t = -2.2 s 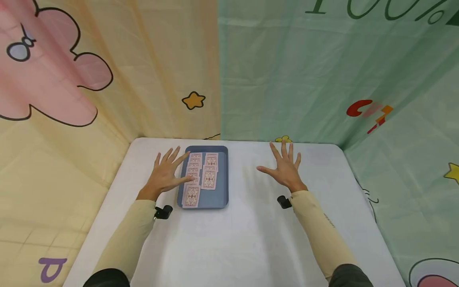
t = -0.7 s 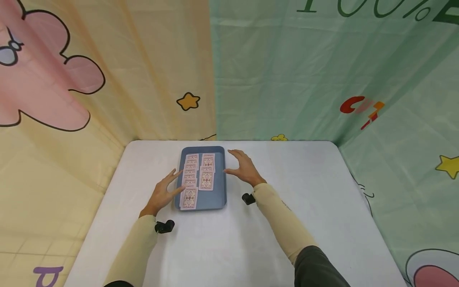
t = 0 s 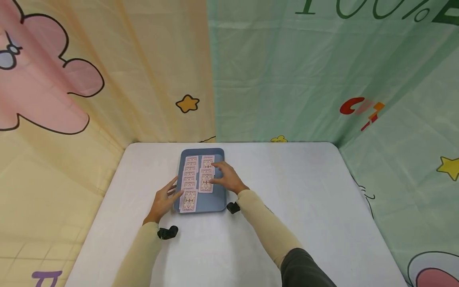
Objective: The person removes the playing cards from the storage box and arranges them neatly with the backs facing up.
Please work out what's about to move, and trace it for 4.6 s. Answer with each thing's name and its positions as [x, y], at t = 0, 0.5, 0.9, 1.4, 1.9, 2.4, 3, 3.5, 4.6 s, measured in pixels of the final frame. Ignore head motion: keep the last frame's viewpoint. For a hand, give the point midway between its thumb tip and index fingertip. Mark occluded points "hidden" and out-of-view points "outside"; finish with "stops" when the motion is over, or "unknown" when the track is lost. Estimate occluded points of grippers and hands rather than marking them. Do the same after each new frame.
red-backed playing card: [189, 201] [189, 201] [189, 201] [189, 201] [189, 201] [188, 201] [188, 201] [188, 201] [193, 191]
left hand: [178, 185] [174, 190] stops
right hand: [208, 173] [199, 182] [192, 187] [189, 191] [189, 195] [188, 198] [188, 197] [187, 195] [192, 183]

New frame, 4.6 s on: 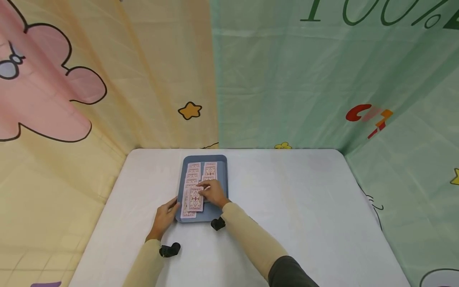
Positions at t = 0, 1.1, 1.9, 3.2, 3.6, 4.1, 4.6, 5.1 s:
red-backed playing card: [195, 199] [218, 179] [234, 163] [239, 167] stops
right hand: [194, 190] [219, 171] [238, 155] [242, 160] [244, 161] [244, 164] [235, 168] [223, 174]

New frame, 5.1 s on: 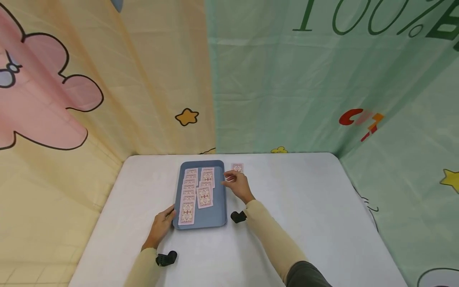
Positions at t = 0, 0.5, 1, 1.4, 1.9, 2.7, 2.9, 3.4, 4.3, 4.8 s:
right hand: [221, 179] [207, 187] [195, 194] [188, 201] [186, 205] [184, 210] [184, 211] [183, 209] [183, 207] [188, 201]

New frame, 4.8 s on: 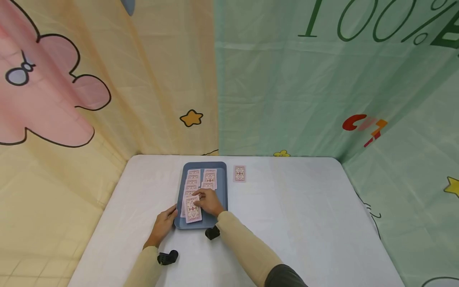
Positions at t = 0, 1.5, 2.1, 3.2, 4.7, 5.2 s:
red-backed playing card: [193, 209] [218, 191] [228, 184] [249, 172] [257, 173] [257, 173]
right hand: [190, 201] [217, 182] [229, 175] [251, 165] [259, 168] [259, 169]

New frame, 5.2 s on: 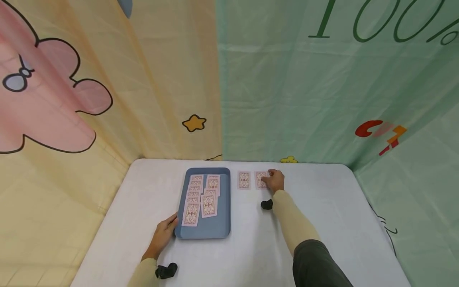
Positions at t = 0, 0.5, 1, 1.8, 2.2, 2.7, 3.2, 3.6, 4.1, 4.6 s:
right hand: [264, 175] [255, 178] [236, 182] [206, 192] [197, 198] [192, 202] [190, 207] [188, 211] stops

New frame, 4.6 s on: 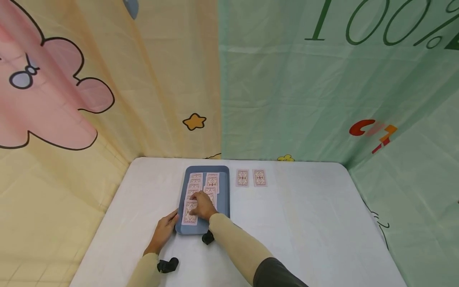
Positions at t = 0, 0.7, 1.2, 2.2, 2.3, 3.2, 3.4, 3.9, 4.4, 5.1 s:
red-backed playing card: [190, 212] [191, 207] [201, 202] [224, 192] [227, 192] [243, 197] stops
right hand: [187, 207] [189, 199] [199, 194] [224, 184] [227, 184] [243, 190] stops

